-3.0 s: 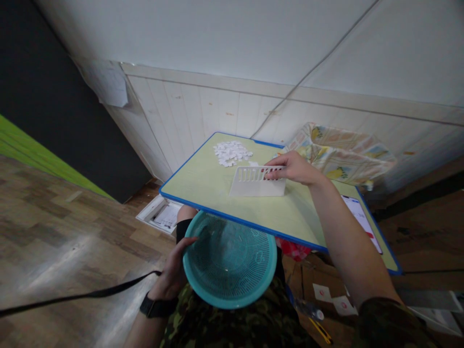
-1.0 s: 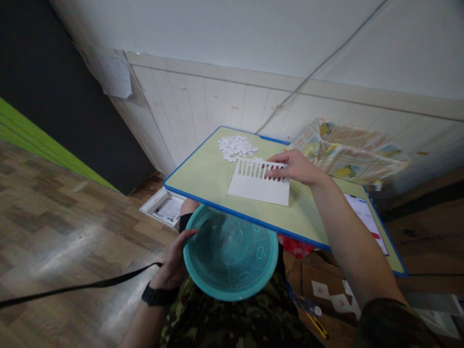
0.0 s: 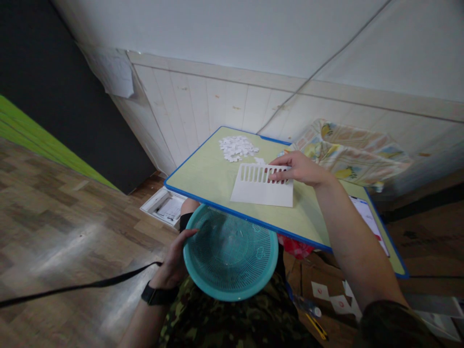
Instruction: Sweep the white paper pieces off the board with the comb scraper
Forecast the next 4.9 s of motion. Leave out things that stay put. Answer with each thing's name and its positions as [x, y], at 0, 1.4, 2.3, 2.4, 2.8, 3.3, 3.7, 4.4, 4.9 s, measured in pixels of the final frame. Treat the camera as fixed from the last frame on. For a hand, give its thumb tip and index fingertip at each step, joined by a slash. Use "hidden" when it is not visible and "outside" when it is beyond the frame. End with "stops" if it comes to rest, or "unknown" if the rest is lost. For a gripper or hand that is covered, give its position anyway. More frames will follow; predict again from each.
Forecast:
white comb scraper: [263, 185] [260, 180] [254, 186] [253, 188] [255, 190] [255, 191] [263, 170] [281, 161] [276, 162]
right hand: [273, 180]/[266, 175] [271, 175]/[265, 168] [263, 181]/[257, 175] [263, 183]/[256, 177] [264, 185]/[257, 178] [265, 185]/[259, 180] [274, 164]/[271, 156] [289, 153]/[286, 146] [285, 156]/[281, 148]

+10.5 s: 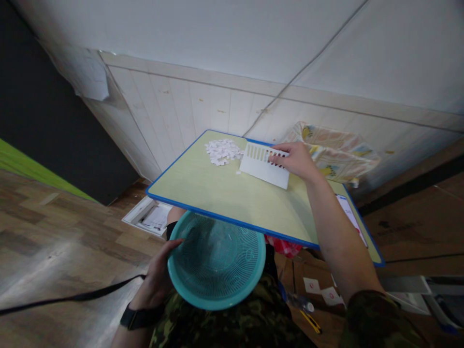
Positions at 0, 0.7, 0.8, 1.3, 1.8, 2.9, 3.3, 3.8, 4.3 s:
white comb scraper: [265, 164] [261, 159] [261, 159] [264, 158] [263, 162] [261, 178] [251, 179] [243, 166] [244, 164]
right hand: [272, 158]/[269, 151] [267, 155]/[264, 149] [268, 155]/[265, 149] [267, 152]/[262, 145] [267, 153]/[263, 148] [270, 171]/[268, 164] [261, 175]/[257, 167] [251, 162]/[247, 155] [251, 157]/[247, 153]

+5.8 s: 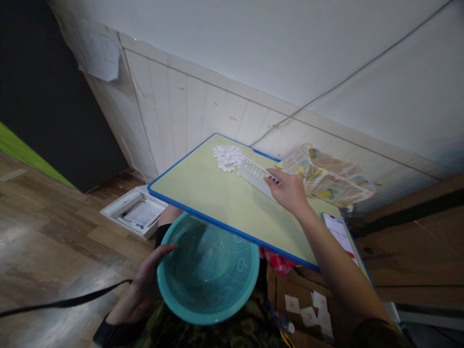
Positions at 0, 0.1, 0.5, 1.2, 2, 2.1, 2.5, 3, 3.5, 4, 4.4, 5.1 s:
white comb scraper: [258, 178] [258, 178] [261, 179] [261, 182] [258, 184] [257, 181] [253, 185] [253, 200] [256, 218] [260, 234] [259, 234] [246, 233]
teal plastic colander basket: [208, 264] [208, 264] [208, 264] [209, 266] [210, 265] [210, 265] [208, 263] [211, 260] [212, 258] stops
right hand: [270, 179]/[265, 172] [269, 180]/[265, 173] [272, 180]/[268, 174] [273, 182]/[268, 175] [271, 184]/[266, 177] [270, 182]/[266, 174] [265, 188]/[260, 181] [271, 206]/[263, 201] [281, 226]/[271, 220] [288, 249]/[276, 238] [286, 244]/[275, 232] [272, 242]/[260, 235]

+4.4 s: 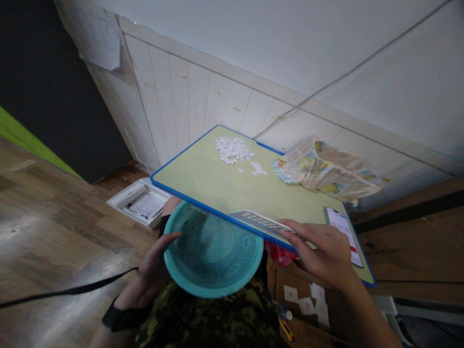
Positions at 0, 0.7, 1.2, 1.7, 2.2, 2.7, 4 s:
white comb scraper: [261, 224] [248, 222] [267, 168] [264, 179] [264, 180] [263, 179] [293, 195]
small white paper piece: [241, 171] [241, 171] [241, 171] [233, 179] [236, 177] hidden [258, 199]
right hand: [289, 235]/[278, 223] [274, 232]/[263, 225] [279, 172]/[274, 164] [277, 178]/[273, 171] [276, 180]/[270, 174] [274, 180]/[267, 175] [310, 191]/[303, 184]

